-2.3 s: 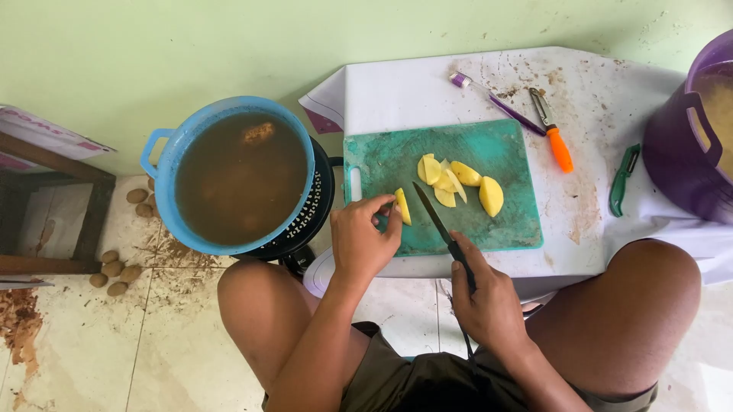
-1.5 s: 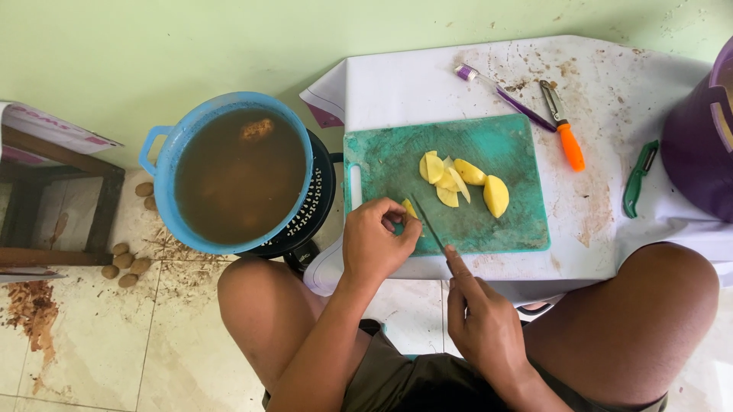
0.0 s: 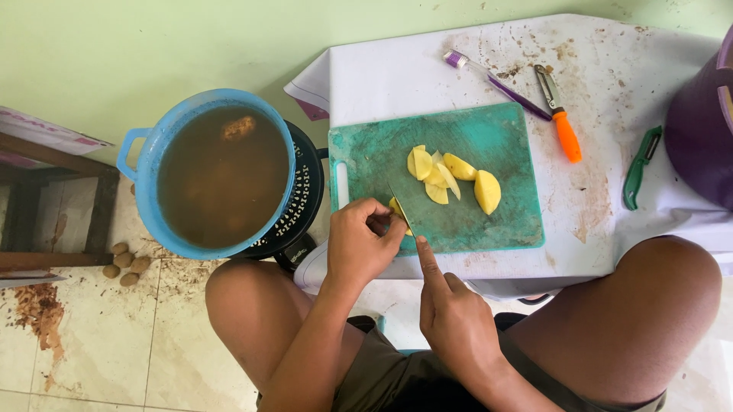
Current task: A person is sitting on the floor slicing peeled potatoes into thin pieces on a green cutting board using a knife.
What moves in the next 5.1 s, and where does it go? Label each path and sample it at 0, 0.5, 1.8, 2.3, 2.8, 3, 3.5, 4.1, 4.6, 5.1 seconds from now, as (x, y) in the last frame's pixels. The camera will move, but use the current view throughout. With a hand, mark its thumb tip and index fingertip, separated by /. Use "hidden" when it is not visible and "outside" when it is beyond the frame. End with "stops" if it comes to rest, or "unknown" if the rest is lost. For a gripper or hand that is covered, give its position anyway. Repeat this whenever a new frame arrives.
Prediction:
black-handled kitchen knife: (412, 232) (412, 234) (418, 244) (415, 239) (428, 235) (447, 232) (468, 226) (435, 229) (415, 237) (413, 242)
thin pale potato slice: hidden hidden hidden hidden (421, 213) (436, 207) (460, 200) stops
left hand: (397, 223)/(389, 225) (397, 223)/(392, 222) (400, 226)/(391, 228) (398, 223)/(392, 225) (398, 223)/(393, 223) (398, 222)/(396, 199) (469, 241)/(448, 201) (376, 216)/(378, 208) (394, 227)/(389, 224) (395, 227)/(389, 232)
right hand: (432, 287)/(426, 239) (430, 284)/(424, 237) (438, 304)/(430, 253) (431, 289)/(424, 241) (446, 289)/(442, 241) (467, 277)/(455, 238) (487, 271)/(475, 244) (453, 289)/(450, 244) (441, 295)/(426, 251) (438, 298)/(420, 251)

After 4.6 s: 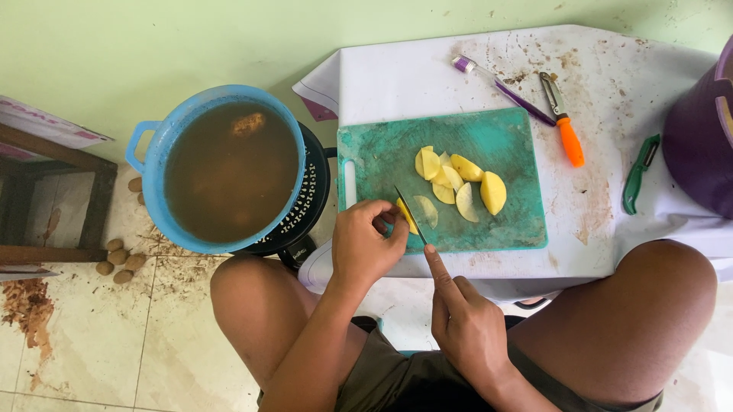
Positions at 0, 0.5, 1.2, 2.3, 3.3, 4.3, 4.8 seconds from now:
thin yellow potato slice: hidden hidden hidden (413, 203) (404, 199) (397, 188) (402, 195)

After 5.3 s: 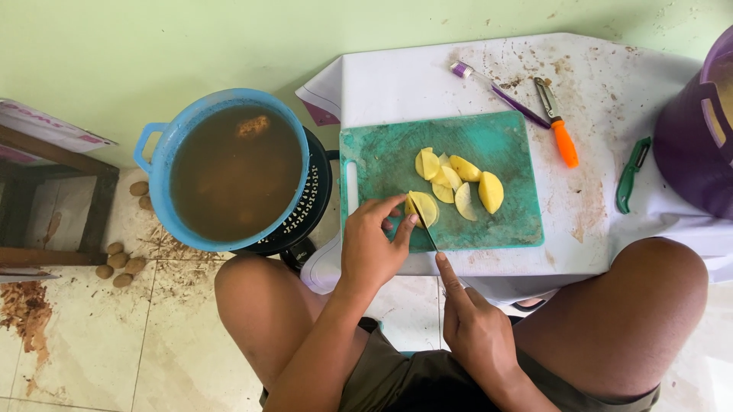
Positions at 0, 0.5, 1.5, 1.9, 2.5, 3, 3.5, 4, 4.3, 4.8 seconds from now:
black-handled kitchen knife: (432, 240) (456, 247) (431, 237) (428, 235) (422, 227) (437, 246) (444, 240) (430, 235) stops
left hand: (412, 222)/(404, 199) (411, 223)/(404, 204) (406, 222)/(405, 217) (404, 223)/(403, 222) (407, 223)/(405, 218) (407, 222)/(404, 214) (405, 222)/(405, 215) (404, 222)/(403, 218) stops
right hand: (454, 299)/(444, 255) (476, 304)/(470, 258) (452, 291)/(443, 245) (450, 289)/(440, 245) (444, 278)/(431, 234) (462, 303)/(451, 258) (465, 297)/(457, 251) (455, 292)/(443, 245) (449, 293)/(442, 248) (444, 291)/(437, 244)

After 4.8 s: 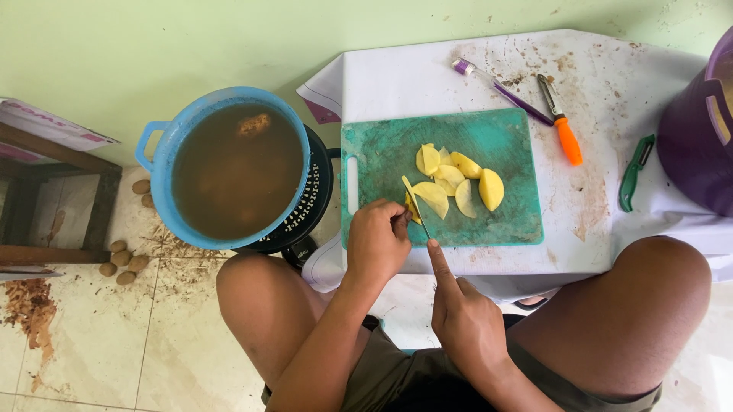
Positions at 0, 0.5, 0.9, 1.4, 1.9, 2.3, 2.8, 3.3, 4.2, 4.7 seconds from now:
black-handled kitchen knife: (426, 232) (423, 228) (445, 250) (466, 234) (444, 247) (429, 242) (424, 244) (422, 241) (466, 234) (474, 212)
peeled potato wedge: (411, 208) (411, 209) (411, 209) (411, 208) (397, 211) (408, 222) (410, 222) (411, 224) (409, 214) (401, 186)
left hand: (401, 221)/(404, 220) (403, 218)/(405, 218) (402, 219)/(404, 217) (403, 220)/(408, 192) (395, 219)/(389, 223) (404, 222)/(399, 233) (406, 225)/(406, 234) (404, 224)/(405, 231) (402, 216)/(398, 204) (403, 197)/(399, 177)
right hand: (445, 288)/(438, 242) (442, 280)/(433, 235) (472, 313)/(460, 265) (484, 292)/(479, 247) (464, 300)/(455, 254) (450, 294)/(442, 249) (444, 303)/(435, 254) (442, 296)/(429, 251) (485, 273)/(470, 240) (495, 250)/(475, 222)

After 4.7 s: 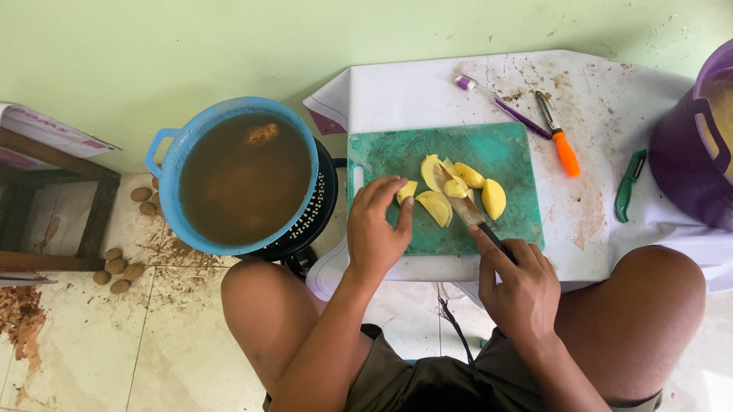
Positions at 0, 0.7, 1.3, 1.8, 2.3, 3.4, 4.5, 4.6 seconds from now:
black-handled kitchen knife: (474, 219) (465, 236) (507, 215) (542, 210) (539, 212) (446, 249) (485, 219) (477, 223)
peeled potato wedge: (470, 175) (470, 175) (470, 175) (470, 175) (470, 179) (375, 175) (397, 205) (404, 213)
left hand: (407, 203)/(404, 183) (440, 208)/(427, 177) (437, 211)/(428, 191) (445, 212)/(443, 191) (446, 194)/(468, 176) (379, 184)/(376, 167) (393, 211)/(406, 198) (399, 220)/(411, 211)
right hand: (494, 255)/(476, 227) (486, 270)/(472, 244) (517, 259)/(531, 227) (537, 247)/(550, 226) (536, 244)/(544, 226) (472, 276)/(464, 251) (505, 241)/(501, 226) (498, 245)/(492, 230)

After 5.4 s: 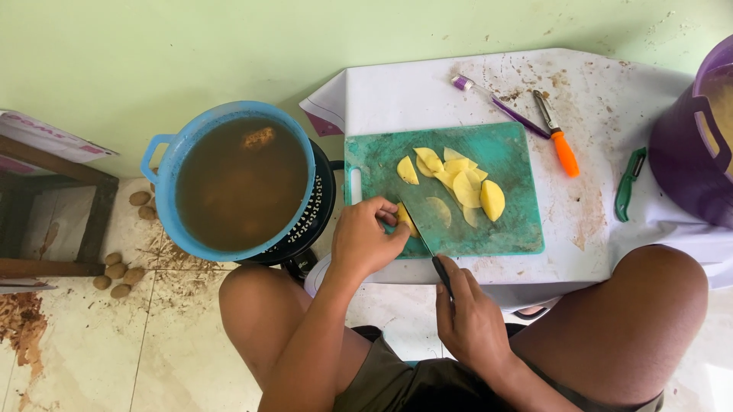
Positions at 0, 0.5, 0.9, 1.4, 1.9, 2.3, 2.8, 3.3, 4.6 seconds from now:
black-handled kitchen knife: (428, 248) (424, 248) (425, 247) (423, 246) (420, 242) (417, 236) (441, 249) (426, 252) (419, 241)
thin yellow potato slice: hidden hidden hidden hidden hidden hidden (425, 211) (403, 209) (399, 202)
right hand: (442, 291)/(445, 257) (437, 290)/(440, 252) (440, 291)/(439, 252) (439, 290)/(439, 251) (434, 282)/(436, 247) (431, 276)/(434, 243) (458, 299)/(459, 262) (443, 298)/(444, 261) (433, 280)/(435, 246)

